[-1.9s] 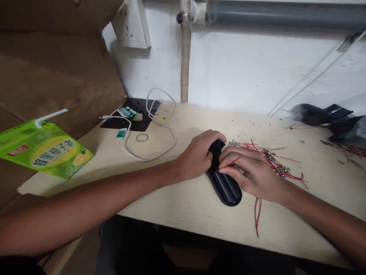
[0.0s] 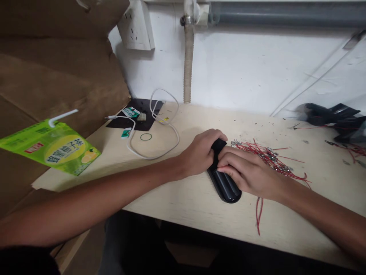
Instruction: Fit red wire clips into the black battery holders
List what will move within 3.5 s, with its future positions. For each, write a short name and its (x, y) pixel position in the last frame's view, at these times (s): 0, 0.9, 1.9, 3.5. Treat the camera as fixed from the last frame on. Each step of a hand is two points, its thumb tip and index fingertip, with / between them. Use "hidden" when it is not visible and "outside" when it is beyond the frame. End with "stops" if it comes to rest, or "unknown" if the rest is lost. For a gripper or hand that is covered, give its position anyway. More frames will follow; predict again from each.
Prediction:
black battery holder: (225, 176) (222, 168) (221, 161) hidden
red wire clip: (223, 166) (217, 151) (214, 151) hidden
left hand: (208, 150)/(226, 145) (206, 145)/(227, 140) (211, 135)/(232, 134) (187, 141)/(186, 147)
right hand: (221, 167)/(223, 174) (214, 164)/(228, 155) (214, 163)/(216, 153) (217, 232)/(215, 234)

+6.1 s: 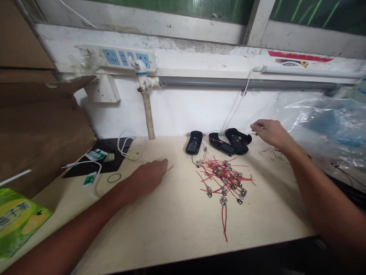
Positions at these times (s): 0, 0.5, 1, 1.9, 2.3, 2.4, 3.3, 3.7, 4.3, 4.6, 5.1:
black battery holder: hidden (324, 178) (278, 160) (189, 193) (189, 193) (189, 193) (189, 193) (189, 190) (193, 198) stops
red wire clip: (170, 168) (171, 170) (175, 162) (177, 162) (192, 179) (192, 178) (194, 176) (192, 177) (198, 181) (197, 183) (194, 185)
left hand: (163, 169)/(162, 176) (158, 174)/(163, 175) (163, 169)/(168, 170) (177, 167)/(180, 168) (188, 180)/(191, 185) (188, 180)/(191, 185) (190, 177)/(188, 183) (181, 176)/(184, 173) (179, 192)/(186, 191) (179, 190)/(185, 191) (181, 190)/(189, 187)
right hand: (254, 129)/(254, 133) (315, 178)/(317, 178) (286, 162)/(274, 158) (201, 178)/(190, 177) (191, 181)/(191, 180) (191, 180)/(192, 181) (194, 176)/(195, 175) (192, 176)/(195, 176) (191, 185)/(191, 188) (191, 188)/(189, 192) (189, 190)/(188, 195)

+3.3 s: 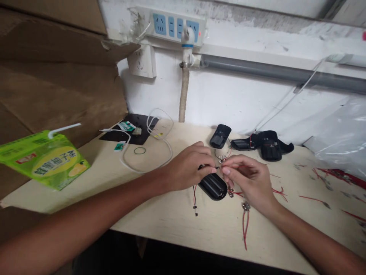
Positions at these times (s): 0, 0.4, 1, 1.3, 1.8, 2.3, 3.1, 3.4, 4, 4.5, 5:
black battery holder: (212, 183) (210, 180) (214, 190) (214, 191) (215, 192) (215, 194) (214, 195) (217, 193) (215, 186) (215, 184) (215, 180)
red wire clip: (221, 167) (218, 167) (224, 174) (224, 176) (219, 177) (219, 179) (212, 187) (218, 180) (212, 170) (211, 169) (209, 172)
left hand: (216, 167)/(212, 173) (204, 164)/(207, 162) (200, 179)/(208, 180) (199, 177)/(206, 180) (202, 177)/(210, 177) (202, 177)/(211, 180) (201, 172)/(205, 184) (203, 173)/(210, 179) (199, 170)/(216, 164) (203, 165)/(225, 159) (211, 163)/(232, 159)
right hand: (223, 167)/(223, 167) (220, 167)/(221, 168) (216, 176)/(215, 179) (214, 179)/(213, 182) (213, 180)/(211, 184) (211, 182)/(210, 186) (211, 184)/(210, 193) (210, 183)/(210, 187) (207, 180)/(212, 165) (209, 180)/(218, 163) (207, 176)/(211, 161)

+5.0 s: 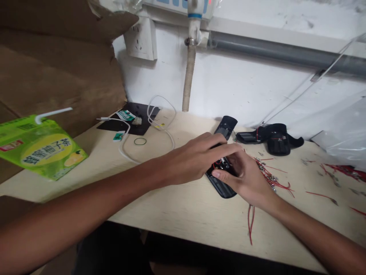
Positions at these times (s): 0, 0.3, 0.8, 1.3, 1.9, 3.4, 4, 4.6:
black battery holder: (221, 174) (222, 175) (223, 174) (224, 176) (225, 176) (228, 270) hidden hidden
black battery holder: (277, 140) (277, 140) (277, 140) (277, 140) (277, 140) (277, 140) (275, 139) (282, 128)
red wire clip: (215, 165) (216, 165) (216, 165) (215, 167) (218, 167) (207, 270) hidden hidden
left hand: (218, 156)/(242, 152) (214, 156)/(240, 156) (214, 154)/(234, 156) (214, 157)/(232, 161) (215, 158)/(232, 164) (216, 154)/(224, 152) (209, 157)/(216, 159) (206, 157)/(212, 161)
right hand: (212, 169)/(217, 154) (215, 168)/(217, 155) (213, 173)/(215, 155) (212, 173)/(214, 155) (215, 173)/(218, 155) outside/(191, 255) (270, 133)/(267, 131) (280, 136)/(283, 126)

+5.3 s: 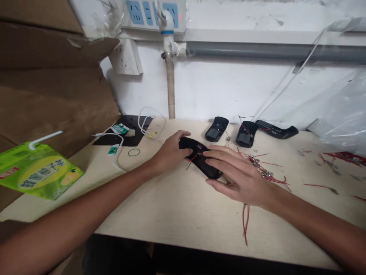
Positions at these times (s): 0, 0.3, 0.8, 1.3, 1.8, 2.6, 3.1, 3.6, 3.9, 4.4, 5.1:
black battery holder: (200, 157) (193, 174) (197, 179) (202, 186) (203, 194) (203, 197) (203, 199) (204, 203) stops
red wire clip: hidden hidden (224, 153) (212, 163) (204, 181) (205, 182) (204, 184) (205, 189) (202, 199) (206, 195) (206, 187)
left hand: (191, 148)/(191, 135) (182, 150)/(193, 142) (180, 156)/(197, 151) (186, 160)/(203, 157) (190, 163)/(204, 163) (191, 166)/(205, 164) (195, 167)/(209, 166) (196, 166)/(208, 169) stops
right hand: (211, 181)/(204, 165) (229, 152)/(222, 150) (226, 150)/(226, 154) (221, 160)/(221, 159) (211, 179)/(208, 180) (204, 184)/(201, 187) (203, 185)/(200, 188) (203, 187)/(197, 192) (202, 189)/(193, 196) (204, 188)/(195, 194) (201, 185)/(198, 193)

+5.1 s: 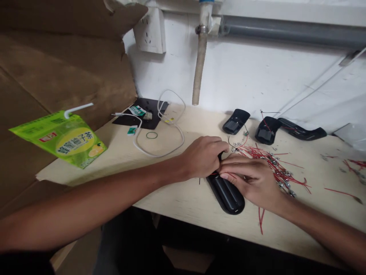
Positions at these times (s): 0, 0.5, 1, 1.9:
right hand: (223, 172)/(219, 179) (226, 172)/(220, 177) (224, 172)/(221, 180) (216, 173)/(219, 172)

